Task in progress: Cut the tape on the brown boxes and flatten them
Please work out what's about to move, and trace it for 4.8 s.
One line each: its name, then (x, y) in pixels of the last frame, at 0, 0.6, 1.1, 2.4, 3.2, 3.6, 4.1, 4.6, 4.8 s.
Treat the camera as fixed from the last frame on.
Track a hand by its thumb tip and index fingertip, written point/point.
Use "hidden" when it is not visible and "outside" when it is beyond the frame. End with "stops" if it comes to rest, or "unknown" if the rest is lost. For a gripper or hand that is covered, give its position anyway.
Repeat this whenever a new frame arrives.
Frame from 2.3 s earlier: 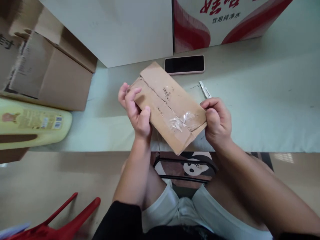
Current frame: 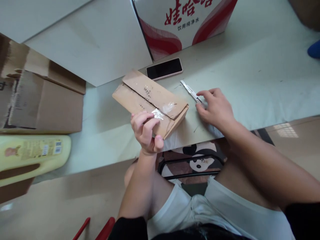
small brown taped cardboard box: (150, 107) (150, 103) (148, 102) (149, 101) (139, 102) (138, 101) (134, 102) (147, 98) (148, 95)
white utility knife: (193, 94) (195, 88) (176, 134) (200, 92) (187, 89) stops
left hand: (158, 137)/(159, 121) (169, 131)/(166, 116) (168, 130)/(163, 117) (166, 130)/(163, 119) (100, 122)/(112, 123) (111, 120)/(114, 119) (111, 119)/(109, 118) (109, 120)/(121, 113) (111, 116)/(118, 109)
right hand: (198, 103)/(197, 96) (198, 102)/(197, 92) (197, 149)/(185, 149) (195, 109)/(197, 99) (178, 119)/(177, 111) (175, 117)/(172, 104) (171, 117)/(170, 104) (173, 120)/(173, 102) (176, 115)/(179, 99)

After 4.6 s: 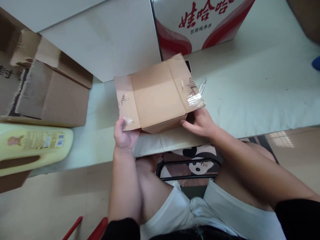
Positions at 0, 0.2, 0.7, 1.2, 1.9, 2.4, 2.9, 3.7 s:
small brown taped cardboard box: (158, 95) (159, 93) (166, 100) (160, 113) (161, 97) (176, 87) outside hidden
left hand: (120, 115)/(130, 109) (121, 111)/(127, 104) (130, 115)/(129, 109) (118, 110)/(125, 114) (105, 107)/(125, 102) (123, 102)/(130, 100) (137, 102)/(142, 101) (115, 104)/(115, 98)
right hand: (181, 120)/(182, 102) (185, 114)/(187, 99) (204, 99)/(199, 108) (208, 98)/(200, 107) (203, 96)/(207, 91) (210, 119)/(221, 124) (316, 85)/outside (178, 78)/(175, 74)

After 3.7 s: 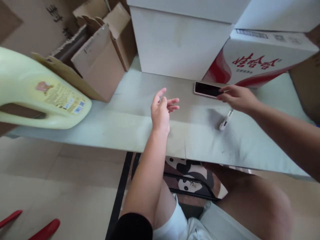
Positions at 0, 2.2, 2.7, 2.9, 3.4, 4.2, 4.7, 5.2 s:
brown cardboard box with torn flaps: (90, 63) (174, 131) (188, 134) (190, 133) stops
left hand: (166, 95)/(167, 90) (175, 93)/(177, 98) (182, 100)/(174, 93) (180, 100)/(179, 93) (186, 103)/(187, 98) (190, 105)/(190, 99) (187, 104)/(184, 99) (188, 105)/(189, 98)
right hand: (220, 97)/(219, 93) (239, 129)/(237, 119) (239, 153)/(232, 125) (233, 156)/(228, 128) (230, 144)/(223, 135) (232, 142)/(223, 135) stops

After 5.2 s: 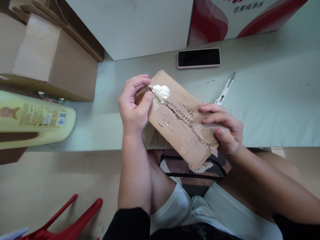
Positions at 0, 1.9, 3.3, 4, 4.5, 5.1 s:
brown cardboard box with torn flaps: (182, 120) (195, 82) (175, 93) (176, 93) (179, 92) (179, 92)
white utility knife: (226, 89) (226, 89) (237, 94) (244, 106) (252, 122) (255, 131)
left hand: (153, 93)/(151, 83) (162, 104)/(166, 110) (151, 86)/(145, 74) (150, 86)/(145, 75) (151, 87)/(145, 74) (153, 88)/(147, 75)
right hand: (214, 131)/(202, 124) (238, 116)/(223, 97) (234, 108)/(240, 106) unknown

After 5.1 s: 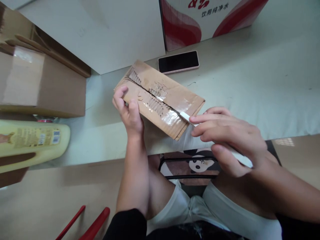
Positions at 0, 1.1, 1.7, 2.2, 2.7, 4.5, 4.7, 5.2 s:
brown cardboard box with torn flaps: (160, 100) (153, 107) (172, 104) (166, 95) (165, 90) (150, 96) (152, 78) (240, 11)
white utility knife: (213, 139) (219, 98) (211, 108) stops
left hand: (133, 100)/(126, 88) (121, 101)/(116, 91) (133, 99)/(133, 97) (124, 98)/(127, 98) (115, 96)/(138, 98) (87, 99)/(113, 93) (101, 100)/(108, 92) (116, 95)/(124, 94)
right hand: (209, 145)/(201, 149) (200, 108)/(200, 101) (190, 129)/(186, 114) (189, 124)/(190, 116) (192, 114)/(199, 110) (202, 101)/(203, 97) (201, 105)/(205, 107) unknown

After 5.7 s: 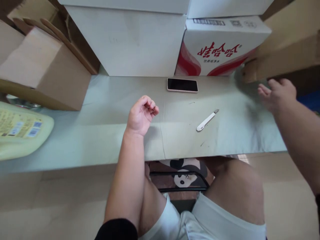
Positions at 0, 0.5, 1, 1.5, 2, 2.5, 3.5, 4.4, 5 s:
larger brown cardboard box: (42, 70) (42, 70) (42, 70) (59, 76) (167, 117) (176, 116) (178, 121) (176, 122) hidden
left hand: (147, 97)/(146, 106) (130, 93)/(133, 107) (80, 109)/(88, 119) (52, 133)/(59, 137) (86, 113)/(101, 100) (132, 103)/(143, 107) (144, 103)/(144, 97) (135, 105)/(142, 101) unknown
right hand: (260, 78)/(262, 79) (206, 102)/(205, 94) (94, 96)/(81, 93) (70, 101)/(57, 99) (195, 130)/(190, 132) (206, 129)/(208, 114) (211, 140)/(212, 133) (211, 131)/(211, 113) unknown

